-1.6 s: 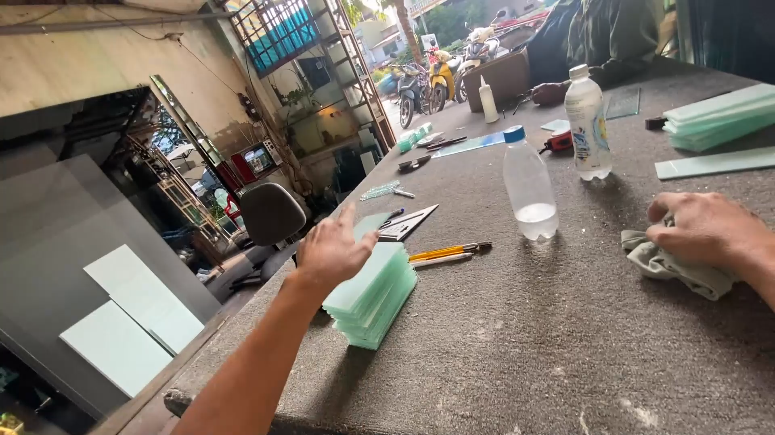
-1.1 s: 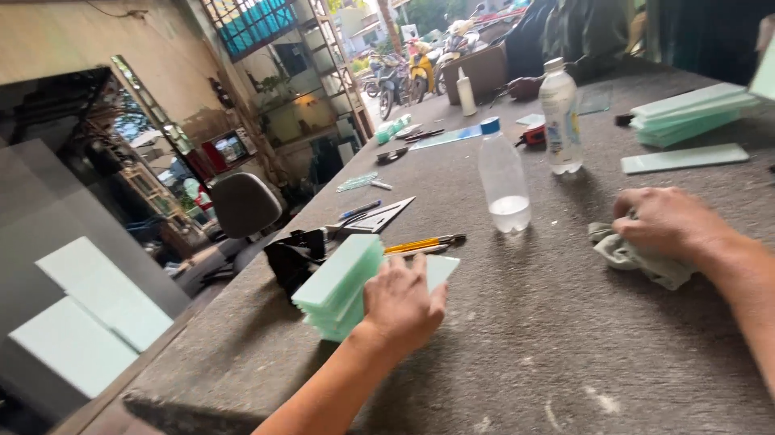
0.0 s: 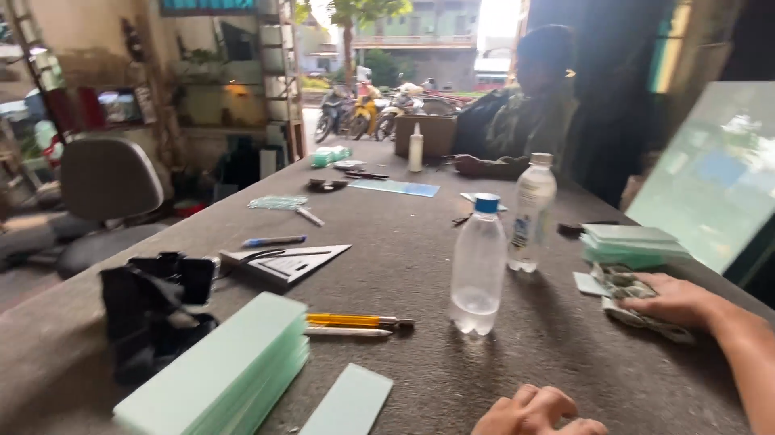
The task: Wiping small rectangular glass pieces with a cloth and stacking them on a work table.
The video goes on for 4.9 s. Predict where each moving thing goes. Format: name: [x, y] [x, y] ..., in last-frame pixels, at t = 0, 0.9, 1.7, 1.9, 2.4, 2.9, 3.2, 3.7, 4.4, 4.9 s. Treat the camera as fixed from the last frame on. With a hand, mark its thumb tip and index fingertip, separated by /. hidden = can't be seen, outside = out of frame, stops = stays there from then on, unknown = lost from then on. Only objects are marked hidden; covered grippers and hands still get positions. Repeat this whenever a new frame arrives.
grey-green wiping cloth: [636, 300] [620, 380] [515, 411] [558, 389] [545, 397] [550, 420] [611, 401] [570, 429] [563, 422] [674, 423]
rectangular pale green glass piece: [612, 285] [574, 381] [578, 415] [553, 399] [545, 401] [541, 399] [557, 399] [561, 414] [576, 429] [591, 429]
left hand: outside/[605, 434] [556, 388]/[517, 327] [478, 338]/[521, 351] [494, 344]/[513, 361] [463, 329]/[519, 367] [466, 321]/[534, 368] [522, 384]/[522, 373] [545, 403]/[549, 381] [530, 431]/outside [537, 430]/outside
right hand: [615, 304]/[626, 273] [610, 364]/[634, 377] [505, 431]/[486, 356] [547, 383]/[554, 340] [549, 391]/[527, 343] [532, 404]/[511, 371] [601, 386]/[593, 382] [531, 402]/[535, 381] [559, 375]/[540, 376] [645, 353]/[669, 396]

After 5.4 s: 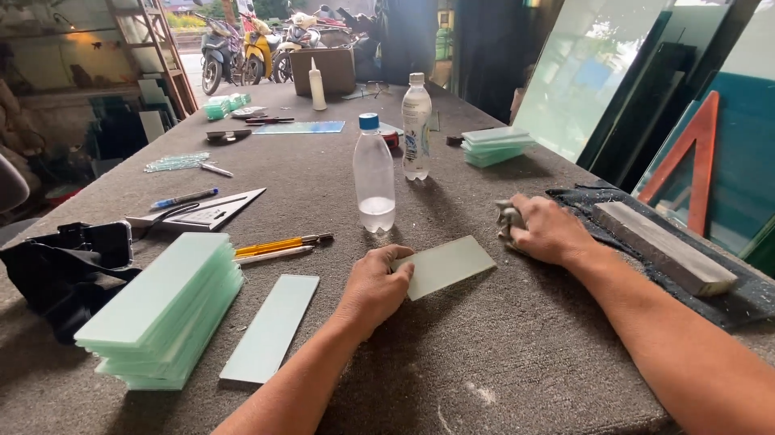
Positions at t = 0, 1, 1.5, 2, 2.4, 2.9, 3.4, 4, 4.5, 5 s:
grey-green wiping cloth: [511, 222] [529, 210] [417, 241] [422, 260] [450, 254] [421, 276] [418, 280] [439, 280] [486, 240] [479, 251]
rectangular pale green glass piece: [444, 267] [451, 267] [420, 274] [416, 269] [428, 266] [414, 270] [445, 277] [425, 274] [410, 230] [448, 235]
left hand: [411, 264]/[414, 254] [423, 281]/[439, 249] [427, 259]/[438, 259] [387, 241]/[423, 244] [379, 248]/[414, 247] [350, 233]/[418, 249] [365, 218]/[423, 247] [383, 240]/[419, 259] [378, 245]/[368, 234] [440, 257]/[436, 250]
right hand: [508, 229]/[506, 213] [530, 192]/[544, 191] [412, 244]/[411, 215] [416, 247]/[396, 239] [450, 252]/[446, 229] [413, 271]/[407, 260] [409, 292]/[389, 252] [425, 290]/[445, 289] [503, 200]/[494, 224] [466, 210]/[469, 223]

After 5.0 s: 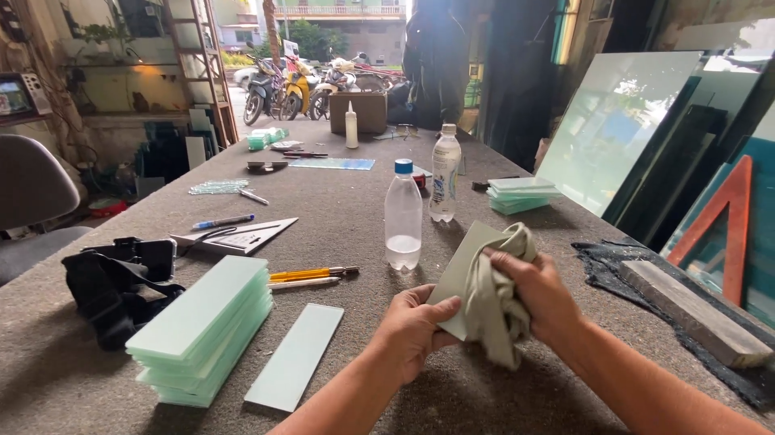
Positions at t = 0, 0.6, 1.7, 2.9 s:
grey-green wiping cloth: [499, 296] [503, 285] [510, 276] [506, 282]
rectangular pale green glass piece: [470, 278] [463, 299] [306, 337] [343, 341]
left hand: [461, 299]/[457, 291] [450, 302]/[455, 301] [349, 358]/[298, 347] [380, 343]/[362, 297]
right hand: [488, 255]/[491, 268] [484, 260]/[482, 268] [502, 266]/[502, 261] [489, 277]/[496, 249]

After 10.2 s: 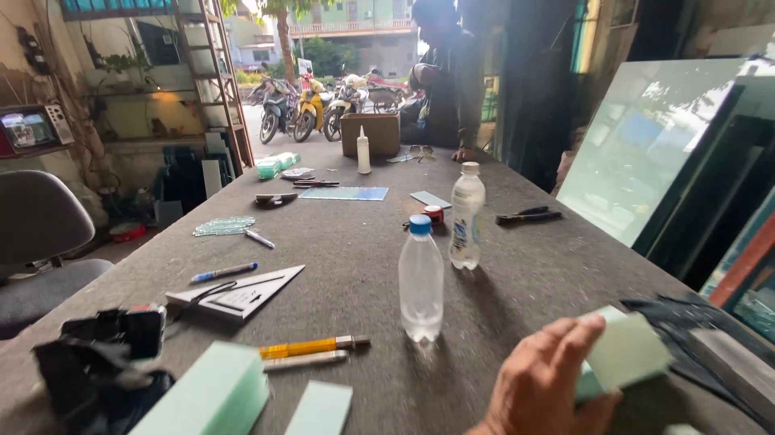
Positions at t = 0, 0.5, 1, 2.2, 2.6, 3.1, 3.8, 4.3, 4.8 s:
short stack of green glass pieces: [609, 360] [589, 346] stops
left hand: [615, 400]/[595, 320] outside outside outside outside outside outside outside outside

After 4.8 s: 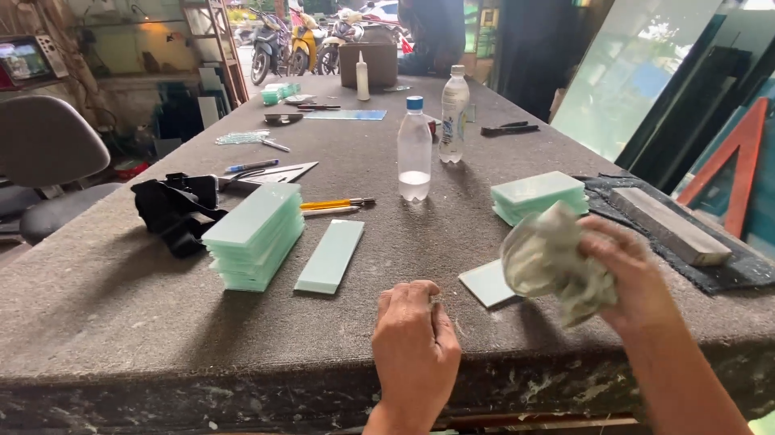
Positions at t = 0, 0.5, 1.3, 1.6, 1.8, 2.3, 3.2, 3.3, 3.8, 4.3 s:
grey-green wiping cloth: [555, 263] [490, 280] [515, 273] [500, 265] [563, 251] [548, 243] [637, 271] [637, 270] [600, 264] [583, 300]
rectangular pale green glass piece: [506, 278] [515, 282] [517, 282] [512, 278] [524, 277] [525, 277] [539, 270] [538, 268] [547, 272] [563, 307]
left hand: [437, 309]/[437, 292] [462, 275]/[450, 265] [502, 305]/[470, 278] [508, 303]/[471, 276] [509, 304]/[475, 278] [500, 306]/[470, 274] [492, 296]/[486, 249] [492, 294]/[485, 254] [489, 290]/[498, 275] [542, 342]/[514, 284]
right hand: [576, 251]/[573, 240] [503, 294]/[485, 282] [511, 270]/[513, 269] [506, 279]/[499, 272] [557, 256]/[548, 258] [542, 247]/[544, 249] [646, 236]/[654, 234] [637, 235]/[646, 232] [599, 266]/[594, 253] [554, 278]/[543, 277]

